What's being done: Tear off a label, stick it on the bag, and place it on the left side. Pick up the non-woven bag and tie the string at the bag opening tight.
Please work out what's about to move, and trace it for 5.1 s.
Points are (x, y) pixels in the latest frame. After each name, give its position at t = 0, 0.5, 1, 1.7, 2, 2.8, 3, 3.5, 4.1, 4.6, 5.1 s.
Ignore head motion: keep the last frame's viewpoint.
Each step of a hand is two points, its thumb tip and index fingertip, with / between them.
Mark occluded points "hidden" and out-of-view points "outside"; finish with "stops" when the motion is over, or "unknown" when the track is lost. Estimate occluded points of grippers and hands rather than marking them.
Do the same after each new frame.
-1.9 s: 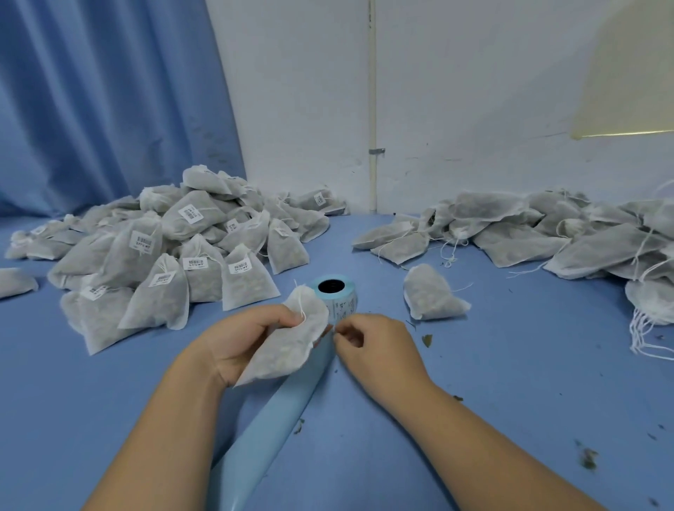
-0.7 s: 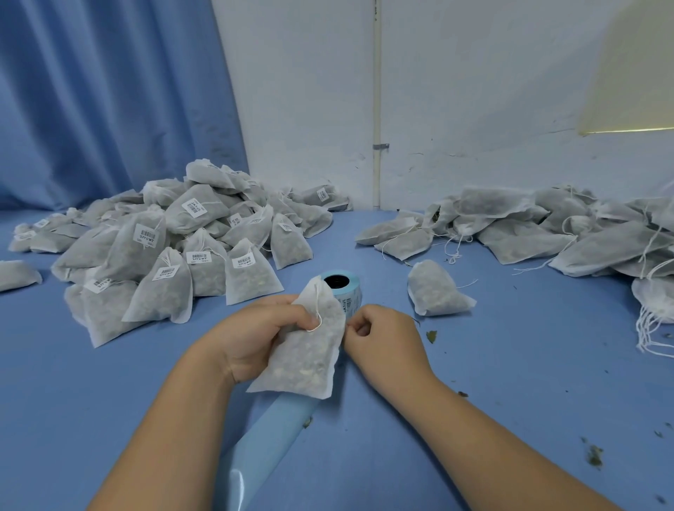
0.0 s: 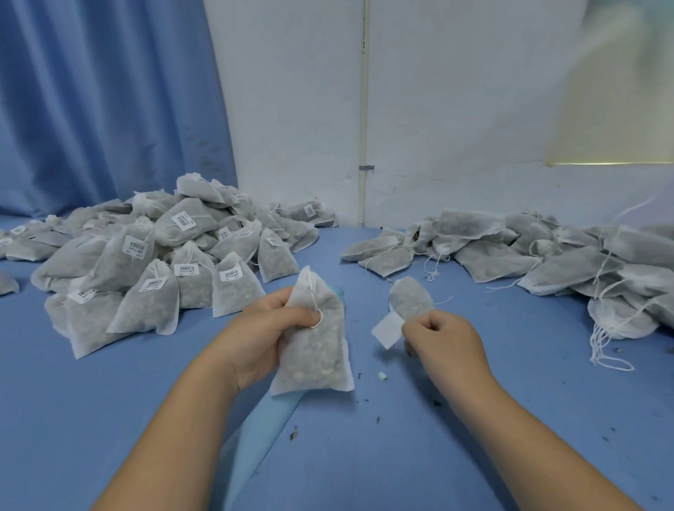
white non-woven drawstring bag: (314, 339) (362, 365) (365, 368) (367, 370) (367, 370) (371, 364) (368, 360) (376, 359) (393, 347) (378, 316) (352, 279)
white barcode label: (388, 330) (403, 329) (390, 341) (376, 343) (370, 343) (380, 329) (373, 331) (380, 340) (398, 334) (374, 299) (329, 251)
left hand: (325, 323)/(331, 303) (370, 345)/(369, 338) (377, 347)/(375, 352) (382, 353)/(399, 348) (370, 351)/(388, 335) (379, 341)/(395, 337) (375, 337)/(393, 327) (374, 351)/(392, 336) (395, 350)/(398, 335) (353, 280)/(368, 287) (282, 272)/(293, 268)
right hand: (409, 334)/(414, 346) (424, 334)/(423, 343) (388, 347)/(398, 355) (390, 355)/(383, 354) (385, 358)/(376, 352) (397, 339)/(390, 337) (399, 346)/(393, 346) (391, 334)/(389, 319) (407, 315)/(396, 342) (362, 315)/(357, 312) (323, 260)/(326, 266)

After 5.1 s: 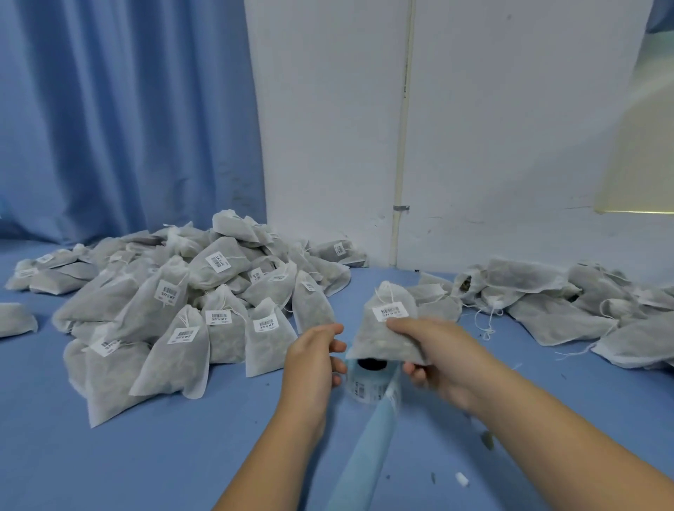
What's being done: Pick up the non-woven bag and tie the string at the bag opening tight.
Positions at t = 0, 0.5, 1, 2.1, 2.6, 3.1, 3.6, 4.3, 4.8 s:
white non-woven drawstring bag: (385, 327) (367, 263) stops
left hand: (333, 331)/(345, 327) (358, 341)/(376, 332) (488, 388)/(512, 390) (633, 442)/outside outside outside outside outside outside
right hand: (383, 322)/(387, 330) (382, 299)/(377, 301) (534, 408)/(511, 395) outside outside outside outside outside outside

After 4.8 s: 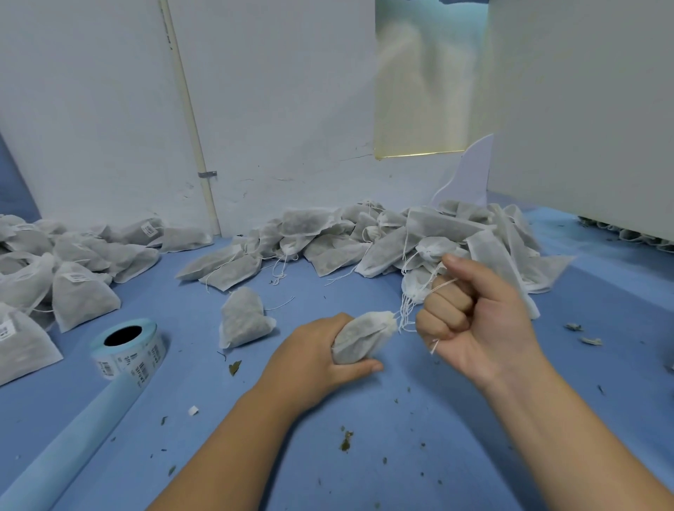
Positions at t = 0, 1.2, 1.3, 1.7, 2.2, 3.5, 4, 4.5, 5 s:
white non-woven drawstring bag: (360, 337) (336, 381) (329, 388) (321, 411) (290, 404) (320, 429) (308, 436) (292, 442) (285, 436)
left hand: (383, 367)/(362, 344) (376, 329)/(374, 344) (369, 330)/(366, 347) (360, 306)/(377, 310) (337, 293)/(353, 293) (356, 322)/(353, 337) (358, 335)/(355, 351) (360, 340)/(361, 357) (362, 333)/(354, 345)
right hand: (441, 262)/(478, 294) (421, 280)/(445, 309) (415, 287)/(430, 311) (384, 297)/(385, 317) (352, 336)/(362, 357) (358, 328)/(360, 338) (363, 339)/(360, 348) (369, 349)/(362, 355) (370, 339)/(365, 346)

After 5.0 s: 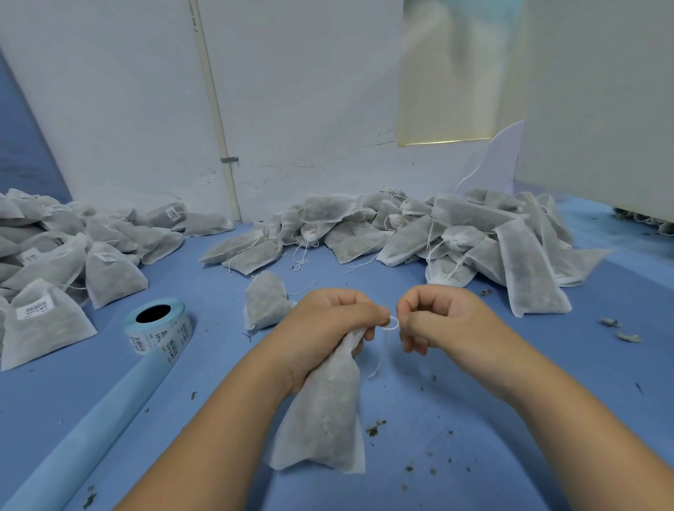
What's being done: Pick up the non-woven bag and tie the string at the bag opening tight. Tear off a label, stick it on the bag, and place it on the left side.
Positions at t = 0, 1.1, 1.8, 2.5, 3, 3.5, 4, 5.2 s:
white non-woven drawstring bag: (323, 413) (329, 413) (349, 420) (353, 416) (337, 411) (318, 391) (313, 392) (339, 358)
left hand: (392, 318)/(383, 329) (382, 308)/(392, 316) (387, 302)/(380, 328) (395, 299)/(397, 326) (390, 300)/(395, 317) (377, 298)/(373, 313) (376, 304)/(367, 321) (340, 298)/(334, 332)
right hand: (400, 324)/(396, 331) (389, 315)/(384, 331) (391, 308)/(396, 316) (398, 312)/(396, 320) (418, 290)/(436, 300) (422, 301)/(431, 309) (407, 312)/(445, 313) (352, 352)/(358, 356)

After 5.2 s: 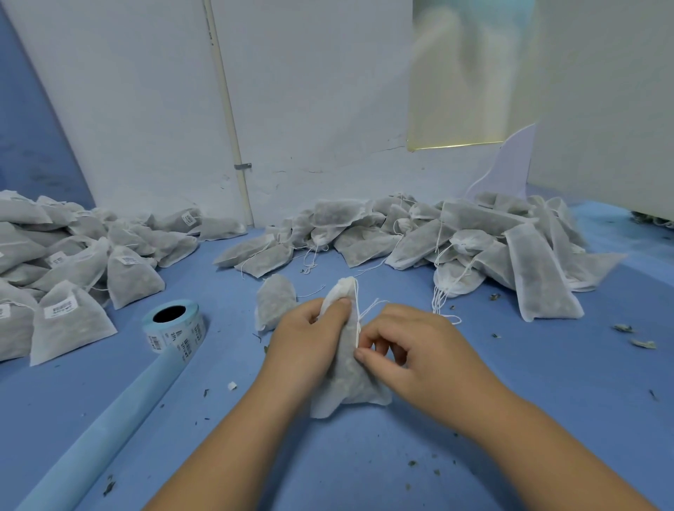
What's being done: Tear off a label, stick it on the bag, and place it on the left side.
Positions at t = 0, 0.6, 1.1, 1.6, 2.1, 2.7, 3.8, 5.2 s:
white non-woven drawstring bag: (345, 358) (298, 349) (99, 315) (108, 336) (112, 340) (118, 344) (123, 351) (133, 347)
left hand: (346, 301)/(340, 333) (308, 338)/(318, 325) (79, 306)/(104, 284) (98, 325)/(116, 310) (96, 329)/(120, 305) (108, 337)/(134, 316) (116, 346)/(143, 327) (124, 342)/(156, 321)
right hand: (357, 353)/(363, 357) (331, 365)/(302, 340) (219, 339)/(202, 329) (177, 349)/(175, 348) (171, 344)/(167, 349) (166, 341)/(190, 357) (164, 343)/(177, 354) (166, 344)/(168, 351)

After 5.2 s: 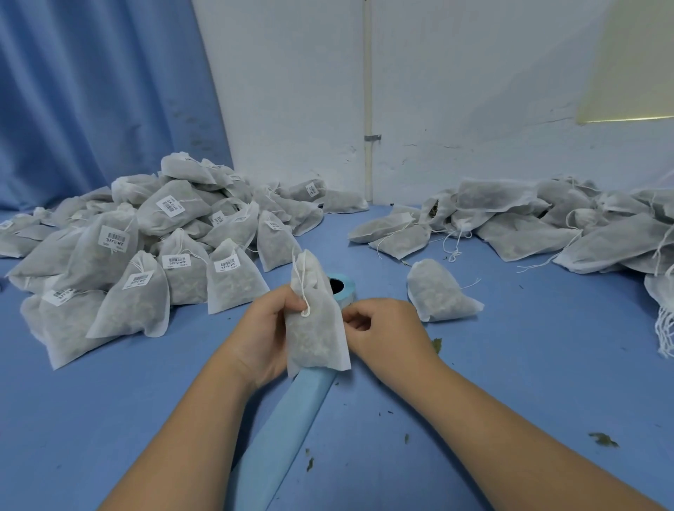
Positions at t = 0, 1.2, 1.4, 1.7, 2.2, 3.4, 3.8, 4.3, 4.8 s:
white non-woven drawstring bag: (315, 319) (323, 319) (361, 303) (396, 341) (399, 348) (394, 341) (438, 363) (425, 355) (416, 349)
white barcode label: hidden (376, 325) (414, 315) (462, 305) (430, 328) (412, 325) (440, 353) (420, 332) (417, 337)
left hand: (310, 313)/(334, 295) (318, 309)/(328, 298) (353, 296)/(357, 279) (403, 321)/(398, 308) (419, 332)/(404, 312) (396, 319)/(402, 319) (441, 363)/(439, 322) (433, 359)/(427, 314) (411, 315)/(416, 312)
right hand: (337, 320)/(336, 327) (394, 324)/(403, 337) (434, 321)/(436, 333) (485, 309)/(478, 319) (435, 331)/(442, 345) (411, 325)/(412, 331) (430, 325)/(427, 335) (431, 324)/(419, 334) (418, 321)/(415, 340)

